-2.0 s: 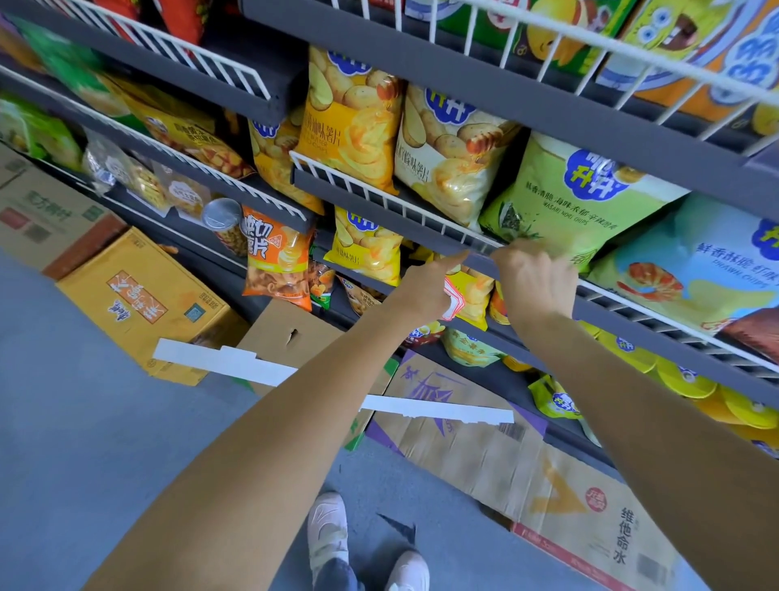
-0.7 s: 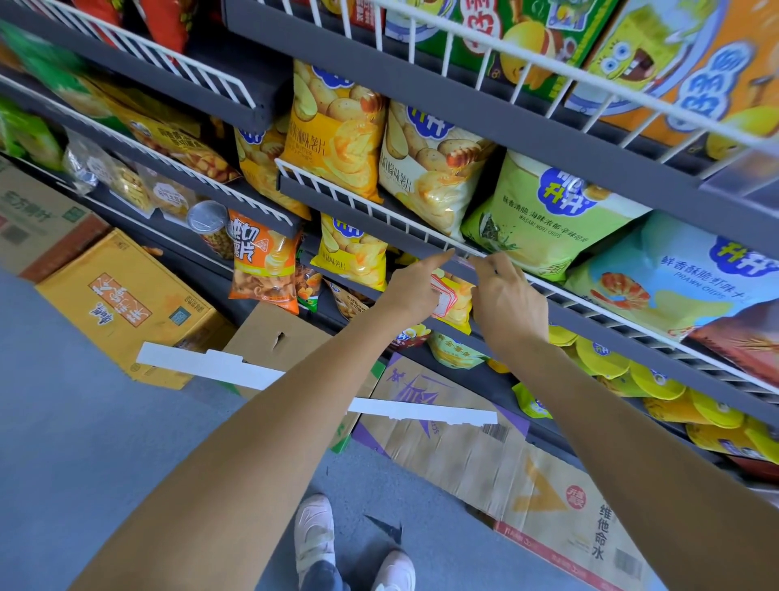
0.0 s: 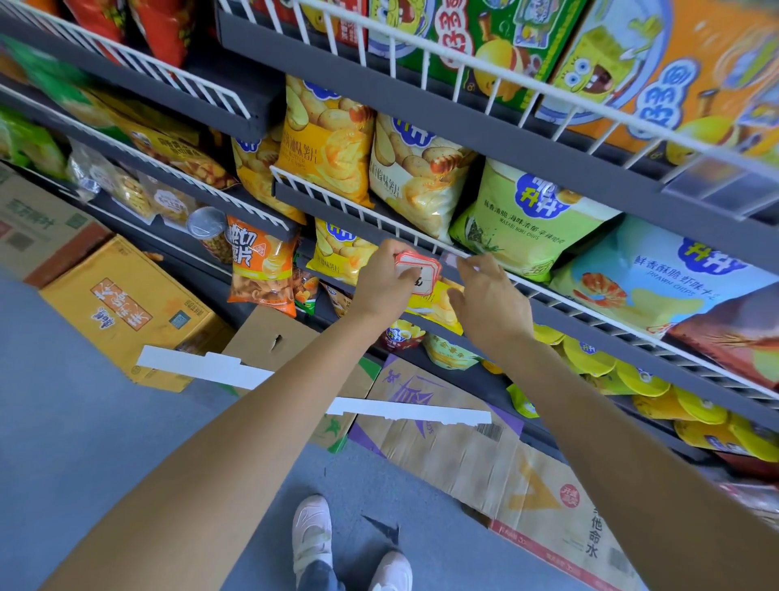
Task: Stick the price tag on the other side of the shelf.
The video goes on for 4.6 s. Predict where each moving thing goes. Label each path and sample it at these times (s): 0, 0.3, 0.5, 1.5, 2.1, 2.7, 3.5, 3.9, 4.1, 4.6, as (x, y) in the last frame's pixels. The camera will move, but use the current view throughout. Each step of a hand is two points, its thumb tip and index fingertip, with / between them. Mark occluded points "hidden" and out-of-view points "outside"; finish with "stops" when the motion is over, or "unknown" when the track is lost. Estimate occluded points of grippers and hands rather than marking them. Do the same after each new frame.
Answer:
stack of red-bordered price tags: (417, 273) (405, 267) (366, 263) outside outside outside outside outside outside outside
left hand: (413, 266)/(411, 254) (405, 256)/(402, 244) (371, 250)/(364, 239) outside outside outside outside outside outside outside
right hand: (457, 284)/(458, 256) (436, 261)/(421, 259) (398, 255)/(391, 259) outside outside outside outside outside outside outside

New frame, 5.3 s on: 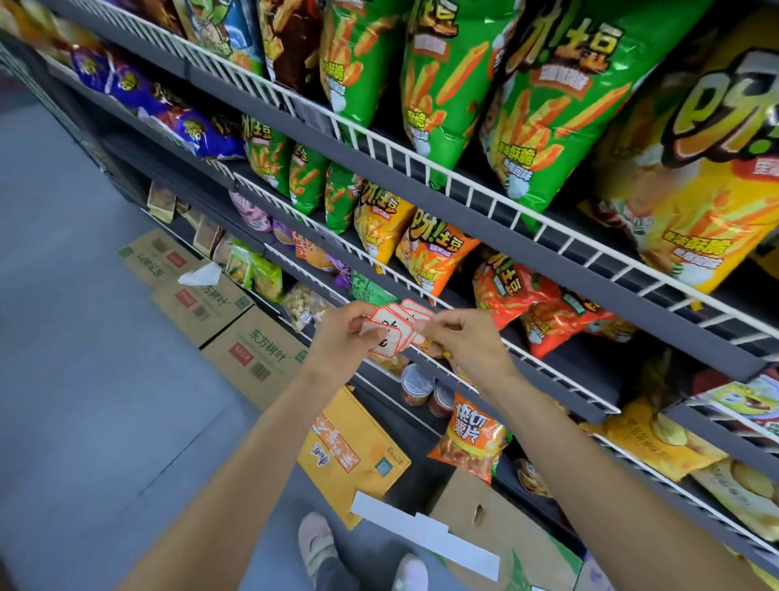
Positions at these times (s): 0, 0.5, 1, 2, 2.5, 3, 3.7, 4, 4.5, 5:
stack of red-bordered price tags: (393, 328) (350, 302) (322, 268) (311, 262) (309, 262) (310, 261) (309, 250) (292, 239) (156, 173) outside
price tag marked 6: hidden (381, 287) (354, 262) (331, 236) (330, 238) (337, 243) (330, 238) stops
left hand: (381, 331)/(383, 317) (339, 301)/(339, 290) (313, 266)/(315, 255) (302, 256)/(316, 228) (301, 255)/(317, 228) (303, 254)/(318, 226) (299, 243)/(308, 218) (281, 234)/(286, 226) (152, 173)/(156, 170) outside
right hand: (417, 322)/(418, 338) (376, 285)/(372, 297) (355, 255)/(353, 247) (340, 248)/(333, 238) (344, 248)/(335, 244) (346, 262)/(338, 252) (345, 271)/(331, 229) (310, 237)/(304, 236) (171, 171)/(168, 167) (2, 115)/(5, 124)

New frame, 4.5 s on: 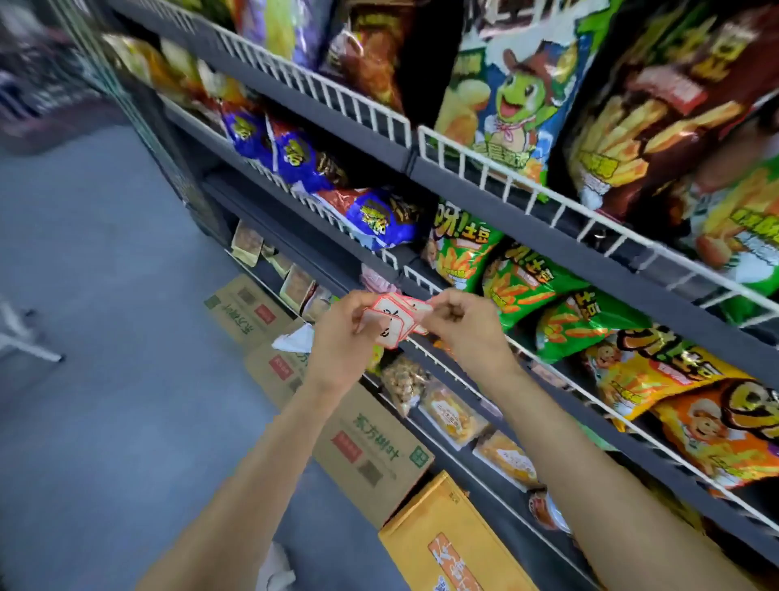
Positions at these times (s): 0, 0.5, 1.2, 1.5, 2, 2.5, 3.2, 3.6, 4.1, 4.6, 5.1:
stack of red-bordered price tags: (394, 318) (170, 228) (164, 160) (204, 163) (232, 169) (212, 177) (212, 178) (212, 178) (213, 178) (213, 177) (212, 164)
price tag marked 7: hidden hidden (197, 161) (235, 154) (244, 148) (243, 153) stops
left hand: (387, 318)/(387, 309) (155, 224)/(173, 218) (146, 158)/(163, 151) (189, 161)/(203, 149) (223, 166)/(232, 147) (206, 174)/(223, 149) (206, 175)/(223, 148) (206, 174)/(225, 148) (208, 173)/(225, 148) (207, 172)/(226, 148) (207, 162)/(216, 139)
right hand: (414, 315)/(423, 319) (191, 222)/(196, 235) (193, 157)/(179, 151) (223, 162)/(223, 151) (236, 152)/(240, 143) (239, 152)/(238, 141) (241, 166)/(234, 157) (245, 167)/(239, 157) (244, 179)/(241, 153) (241, 175)/(241, 159) (221, 157)/(231, 147)

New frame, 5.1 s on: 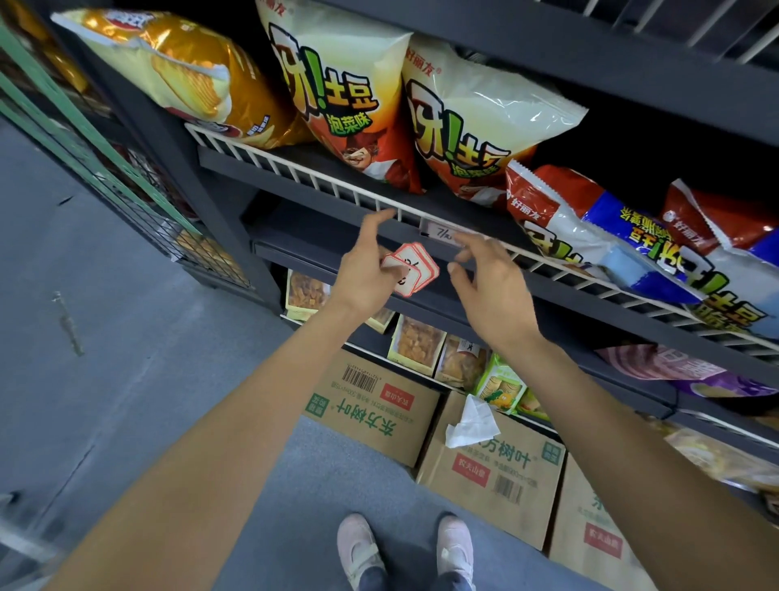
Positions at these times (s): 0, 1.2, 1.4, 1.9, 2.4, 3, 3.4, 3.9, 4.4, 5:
stack of red-bordered price tags: (410, 269) (420, 51) outside (653, 69) (625, 139) (601, 133) (600, 126) (618, 95) outside outside
price tag marked 8: hidden (548, 31) outside outside outside (706, 10) (681, 15) (680, 16) outside outside
left hand: (402, 269)/(397, 214) (412, 42)/outside outside (639, 46)/outside (589, 114)/outside (555, 108)/outside (557, 99)/outside (584, 77)/outside outside outside
right hand: (454, 261)/(453, 231) (603, 8)/outside outside outside outside outside outside/(768, 50) (751, 138)/(754, 47) outside outside

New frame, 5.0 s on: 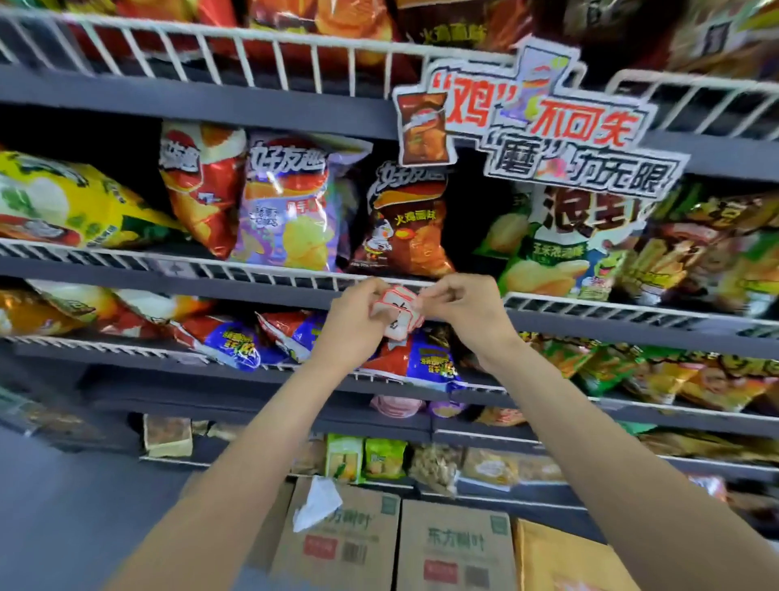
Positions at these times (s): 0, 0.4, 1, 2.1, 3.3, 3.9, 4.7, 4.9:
stack of red-bordered price tags: (398, 312) (486, 312) (659, 340) (709, 374) (709, 364) outside outside outside
left hand: (391, 311)/(395, 297) (480, 306)/(481, 290) (660, 333)/(643, 317) (704, 368)/(701, 319) (713, 360)/(694, 315) outside outside outside
right hand: (412, 305)/(418, 304) (510, 307)/(501, 304) (734, 324)/(721, 326) (748, 335)/(739, 326) (746, 378)/(739, 338) outside outside outside

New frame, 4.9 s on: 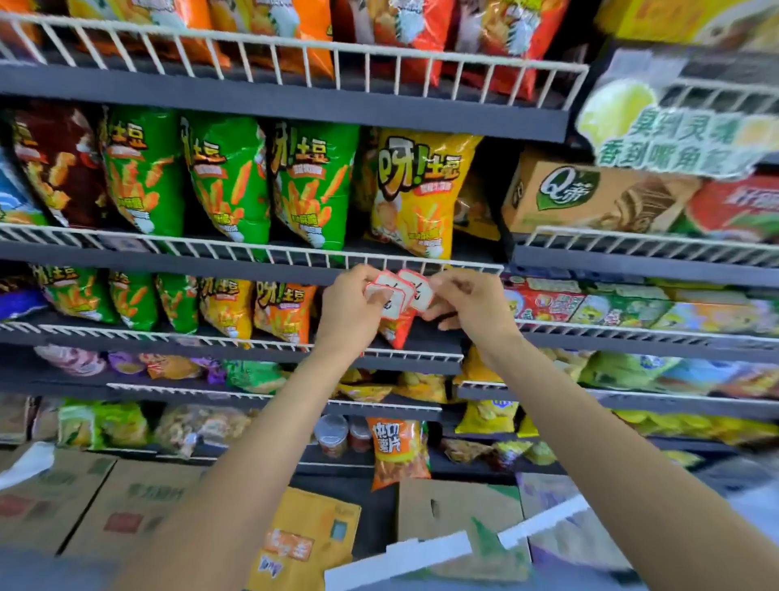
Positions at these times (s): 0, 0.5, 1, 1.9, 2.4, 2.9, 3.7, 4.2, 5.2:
stack of red-bordered price tags: (391, 294) (548, 329) (661, 374) (737, 364) (736, 378) (733, 381) (729, 371) (746, 350) outside
small handwritten price tag: hidden hidden hidden outside outside (777, 342) outside stops
left hand: (388, 285)/(381, 274) (540, 322)/(529, 316) (658, 366)/(644, 360) (741, 358)/(710, 338) (733, 372)/(715, 344) (725, 375)/(718, 342) (730, 366)/(717, 338) (749, 347)/(732, 336) outside
right hand: (435, 277)/(425, 285) (580, 321)/(583, 328) (698, 366)/(697, 374) (775, 332)/(764, 335) (768, 332)/(761, 335) (761, 359)/(749, 349) (772, 358)/(758, 351) (771, 369)/(751, 344) outside

